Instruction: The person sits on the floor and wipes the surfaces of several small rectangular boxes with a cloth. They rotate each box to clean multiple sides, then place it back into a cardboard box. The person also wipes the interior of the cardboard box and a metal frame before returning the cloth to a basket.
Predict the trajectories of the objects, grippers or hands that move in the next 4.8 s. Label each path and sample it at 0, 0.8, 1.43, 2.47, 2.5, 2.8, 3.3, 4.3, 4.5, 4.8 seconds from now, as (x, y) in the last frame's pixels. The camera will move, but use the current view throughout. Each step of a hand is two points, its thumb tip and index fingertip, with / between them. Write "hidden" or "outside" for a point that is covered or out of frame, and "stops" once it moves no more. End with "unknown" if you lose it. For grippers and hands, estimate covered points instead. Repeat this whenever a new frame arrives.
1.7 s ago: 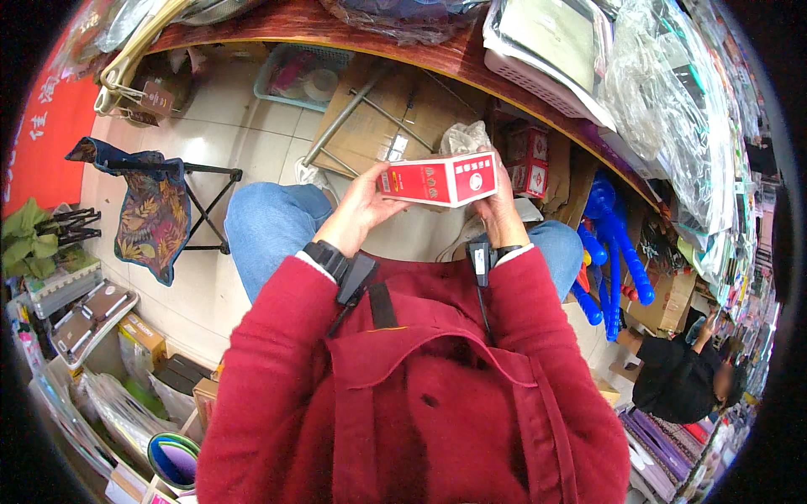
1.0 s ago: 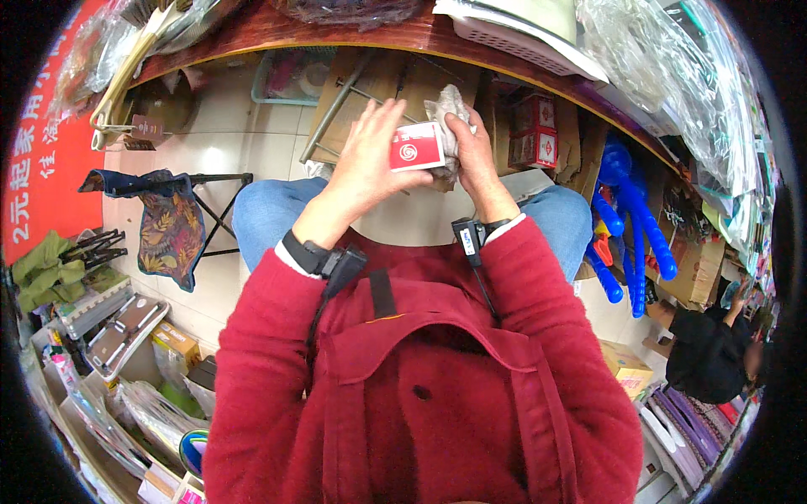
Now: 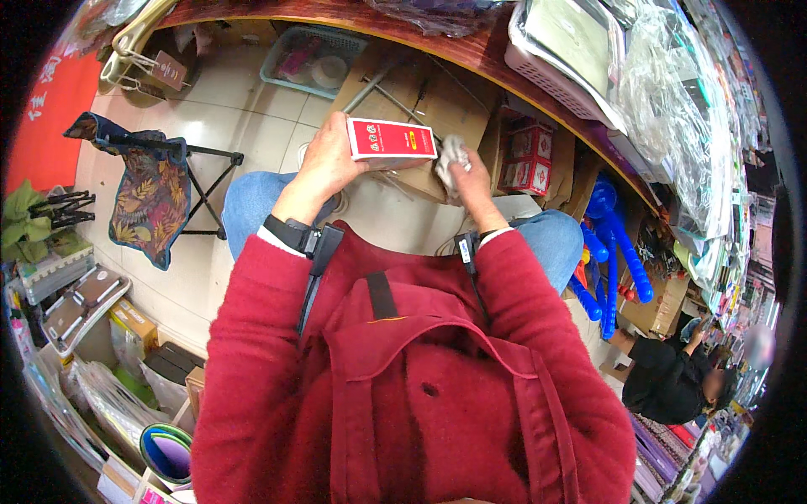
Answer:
small red printed box: (391, 142) (376, 144) (372, 144) (348, 144) (349, 143) (357, 147) (372, 144) (354, 155) (353, 156) (358, 152)
off-white cleaning cloth: (451, 161) (430, 180) (457, 160) (451, 171) (450, 170) (460, 176) (448, 121) (438, 130) (412, 143) (411, 185)
left hand: (364, 164)/(347, 122) (349, 172)/(327, 136) (345, 168)/(324, 133) (320, 137)/(322, 140) (322, 135)/(324, 138) (348, 150)/(315, 132) (359, 152)/(335, 130) (326, 181)/(311, 153) (331, 180)/(313, 151) (331, 175)/(314, 149)
right hand: (453, 164)/(460, 149) (431, 159)/(429, 153) (462, 152)/(482, 146) (455, 159)/(469, 140) (454, 158)/(469, 139) (470, 150)/(481, 153) (460, 111)/(471, 100) (440, 117)/(440, 106) (409, 136)/(405, 125) (412, 175)/(411, 169)

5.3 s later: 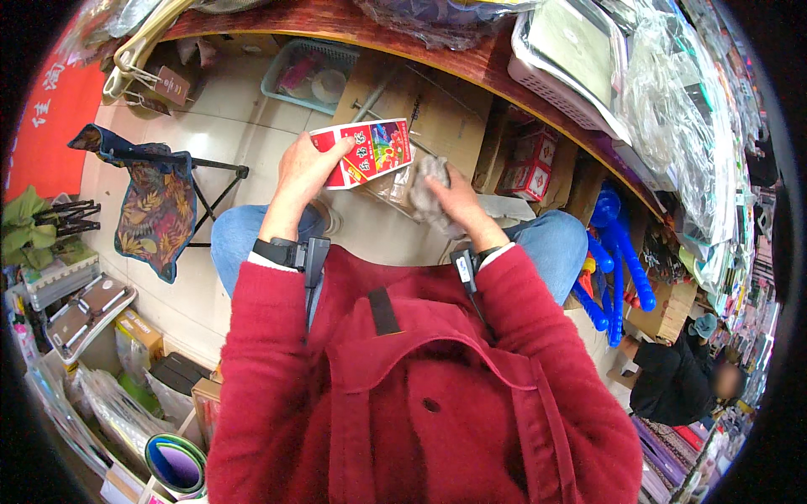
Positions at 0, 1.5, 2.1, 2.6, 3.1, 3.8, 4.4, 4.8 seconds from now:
small red printed box: (363, 152) (490, 152) (554, 175) (531, 160) (517, 144) (506, 145) (515, 136) (522, 129)
left hand: (356, 139)/(323, 146) (399, 180)/(396, 159) (404, 183)/(402, 160) (399, 187)/(393, 166) (399, 189)/(393, 167) (402, 190)/(395, 169) (406, 191)/(402, 170) (394, 186)/(385, 168)
right hand: (427, 177)/(445, 163) (514, 163)/(538, 145) (568, 181)/(596, 164) (541, 165)/(560, 155) (523, 138)/(541, 120) (508, 136)/(518, 120) (534, 135)/(542, 121) (510, 167)/(508, 153)

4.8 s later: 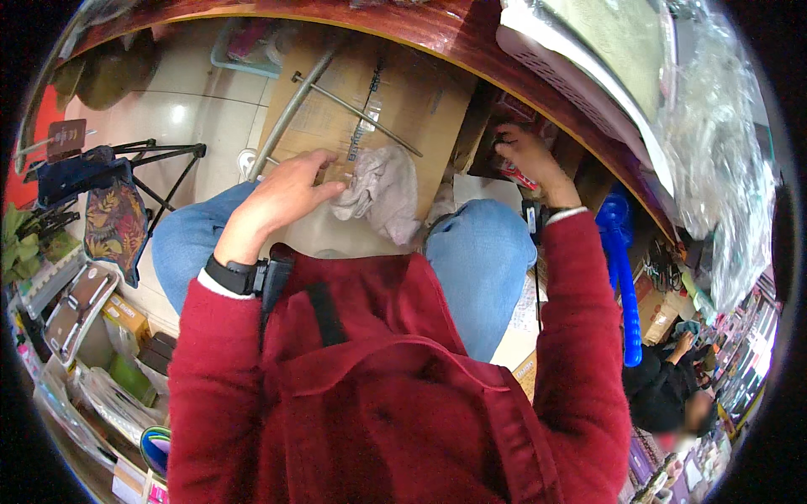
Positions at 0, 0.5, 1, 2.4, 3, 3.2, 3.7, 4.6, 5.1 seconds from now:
left hand: (339, 186)/(333, 159) (335, 180)/(324, 150) (302, 154)/(277, 134) (400, 175)/(397, 132) (398, 188)/(397, 150) (396, 188)/(398, 150) (387, 182)/(387, 146) (376, 188)/(378, 151) (373, 192)/(374, 151)
right hand: (499, 147)/(499, 128) (523, 211)/(525, 160) (359, 201)/(382, 154) (472, 184)/(464, 185) (483, 166)/(479, 166) (478, 167)/(475, 168) (486, 161)/(486, 160) (481, 159)/(480, 159) (479, 161)/(480, 161)

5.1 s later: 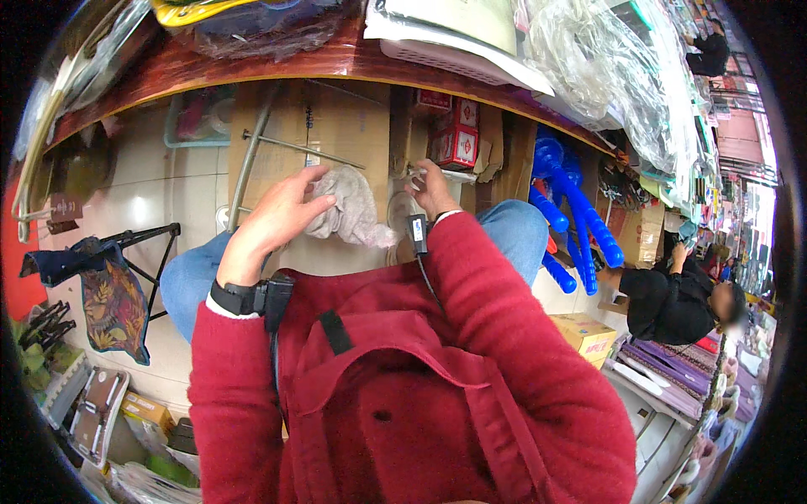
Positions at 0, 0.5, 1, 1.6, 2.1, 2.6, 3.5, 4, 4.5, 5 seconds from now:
off-white cleaning cloth: (345, 207) (345, 207) (345, 207) (345, 207) (345, 207) (345, 207) (339, 214) (339, 201) (317, 182) (325, 180)
open carton of red boxes: (454, 141) (454, 139) (460, 124) (466, 127) (456, 126) stops
left hand: (331, 202)/(323, 172) (332, 201)/(325, 173) (330, 204)/(325, 174) (315, 202)/(310, 166) (274, 198)/(265, 171) (263, 202)/(250, 178) (268, 198)/(257, 174) (272, 196)/(262, 172) (281, 193)/(270, 169) (302, 191)/(296, 164)
right hand: (418, 160)/(420, 161) (425, 155)/(427, 162) (436, 136)/(433, 135) (417, 129)/(421, 124) (348, 173)/(342, 162) (320, 179)/(313, 170) (347, 213)/(328, 192) (340, 193)/(336, 168) (337, 187)/(339, 147) (418, 162)/(431, 150)

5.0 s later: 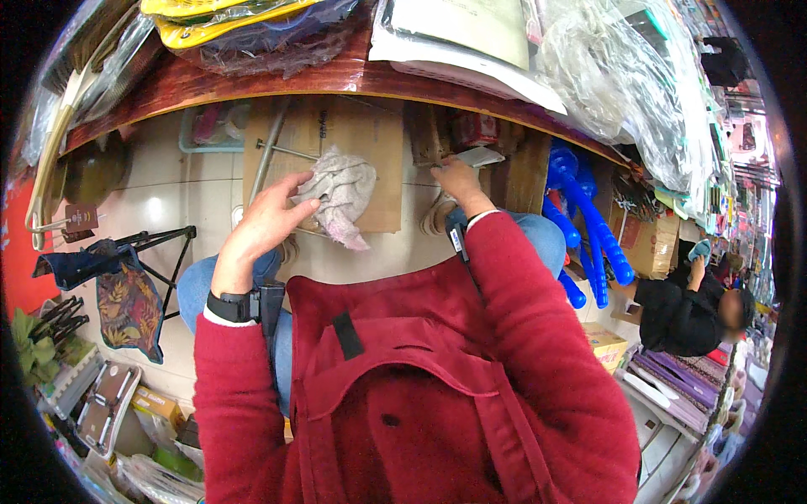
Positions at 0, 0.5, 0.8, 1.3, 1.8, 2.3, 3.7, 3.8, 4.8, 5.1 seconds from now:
off-white cleaning cloth: (338, 192) (338, 192) (338, 192) (338, 192) (338, 192) (330, 187) (363, 219) (362, 218) (353, 197) (354, 196)
open carton of red boxes: (474, 134) (474, 143) (476, 147) (462, 142) (461, 134) (452, 132) stops
left hand: (315, 203)/(309, 176) (312, 211)/(307, 182) (311, 213)/(306, 183) (310, 215)/(304, 185) (309, 207)/(306, 177) (282, 186)/(269, 165) (266, 214)/(253, 200) (267, 213)/(253, 199) (303, 231)/(283, 204) (305, 233)/(282, 206)
right hand: (432, 171)/(446, 158) (425, 152)/(438, 138) (439, 151)/(447, 151) (422, 130)/(426, 126) (422, 154)/(428, 146) (339, 230)/(331, 181) (377, 230)/(364, 210) (377, 230)/(364, 209) (371, 223)/(350, 198) (369, 223)/(348, 198)

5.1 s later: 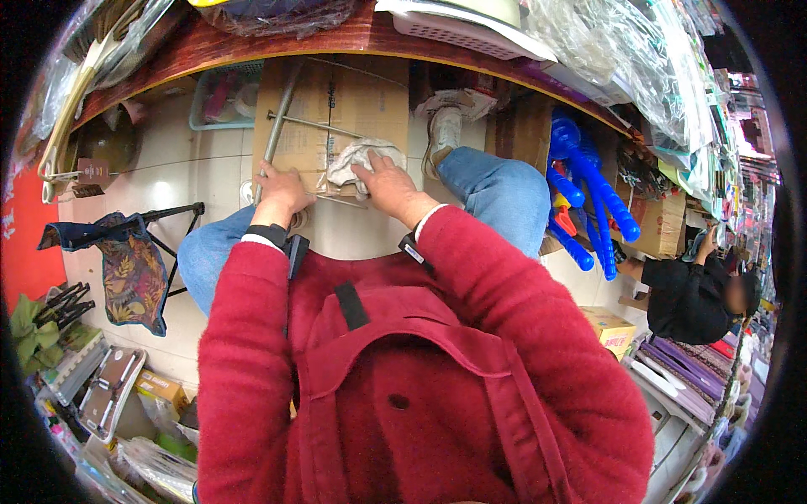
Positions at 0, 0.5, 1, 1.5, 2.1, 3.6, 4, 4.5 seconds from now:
off-white cleaning cloth: (361, 164) (361, 164) (353, 158) (338, 178) (368, 164) outside stops
metal frame with prongs: (275, 132) (275, 133) (276, 132) (277, 133) (281, 143) (263, 146) (268, 156) (294, 166)
left hand: (312, 200)/(290, 175) (313, 201)/(290, 177) (314, 197)/(291, 175) (274, 166)/(261, 162) (288, 169)/(286, 182) (280, 167)/(280, 179) (280, 170)/(291, 176) (319, 178)/(335, 181)
right hand: (375, 190)/(355, 166) (370, 186)/(355, 168) (363, 179)/(350, 161) (354, 181)/(344, 166) (388, 168)/(378, 147) outside (407, 101)/(406, 85) (368, 187)/(365, 192)

